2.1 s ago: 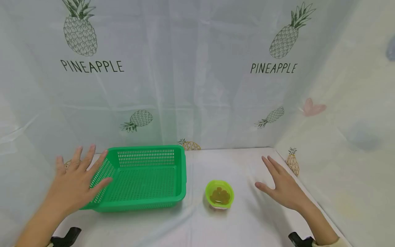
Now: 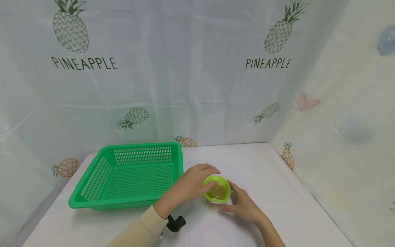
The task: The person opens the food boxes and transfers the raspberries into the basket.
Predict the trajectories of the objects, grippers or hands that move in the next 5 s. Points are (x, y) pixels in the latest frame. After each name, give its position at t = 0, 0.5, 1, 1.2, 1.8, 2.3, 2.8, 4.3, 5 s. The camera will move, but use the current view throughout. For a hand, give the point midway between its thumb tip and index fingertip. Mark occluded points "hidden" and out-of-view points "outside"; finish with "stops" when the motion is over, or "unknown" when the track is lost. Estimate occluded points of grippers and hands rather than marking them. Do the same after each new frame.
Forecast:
left hand: (220, 181) (229, 192) (228, 199) (227, 201) (229, 204) (228, 205) (227, 204) (227, 203) (227, 199)

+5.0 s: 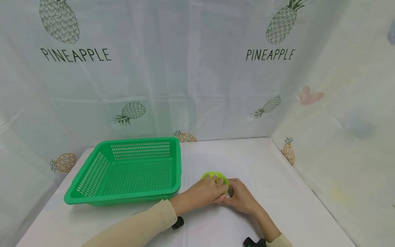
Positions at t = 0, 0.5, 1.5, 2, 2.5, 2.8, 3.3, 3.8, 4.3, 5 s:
lime green plastic lid: (215, 183) (225, 186) (222, 169) (216, 154) (212, 154) (207, 158) (202, 162) stops
left hand: (225, 196) (230, 196) (221, 162) (209, 145) (202, 151) (198, 157) (193, 161) (193, 163) (192, 167) (195, 166)

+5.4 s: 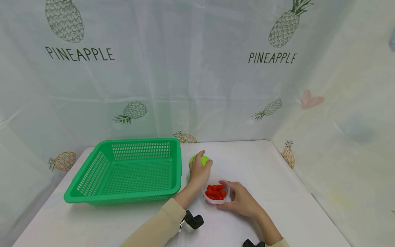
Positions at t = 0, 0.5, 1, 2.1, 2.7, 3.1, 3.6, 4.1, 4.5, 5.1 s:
small red raspberry: hidden hidden hidden hidden hidden (214, 181) (200, 164) (170, 152) (166, 150) (165, 155)
left hand: (208, 157) (219, 154) (216, 177) (216, 190) (216, 191) (215, 185) (200, 168) (173, 154) (166, 152) (165, 158)

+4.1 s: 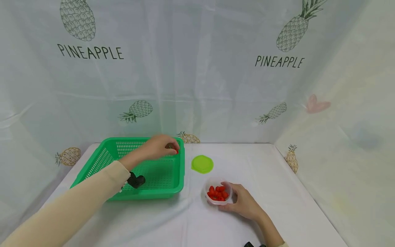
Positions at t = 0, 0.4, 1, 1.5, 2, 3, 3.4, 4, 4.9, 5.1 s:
small red raspberry: (175, 152) (171, 150) (169, 154) hidden hidden (169, 164) stops
left hand: (177, 154) (171, 151) (169, 157) (168, 163) (168, 165) (170, 152) (188, 152) (215, 176) (226, 196) (226, 197)

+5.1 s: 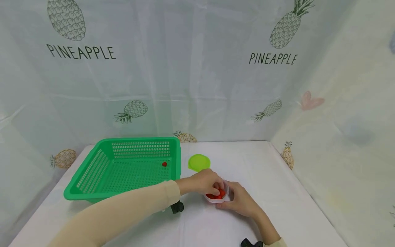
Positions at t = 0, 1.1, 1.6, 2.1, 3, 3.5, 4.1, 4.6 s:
red raspberry: hidden (218, 185) (204, 167) (179, 150) (159, 156) (159, 159) (160, 162) (159, 164)
left hand: (222, 195) (220, 189) (205, 168) (179, 153) (159, 158) (158, 161) (159, 164) (158, 166)

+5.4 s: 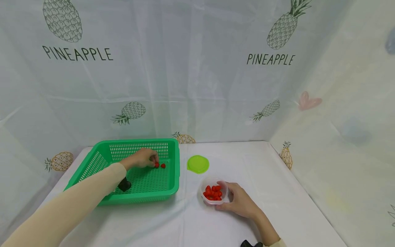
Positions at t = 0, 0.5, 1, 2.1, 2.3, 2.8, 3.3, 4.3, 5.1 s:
red raspberry: hidden hidden hidden hidden hidden hidden (211, 188) (190, 151) (161, 143)
left hand: (155, 166) (155, 159) (185, 157) (213, 191) (212, 192) (211, 194) (212, 192) (190, 153) (159, 145)

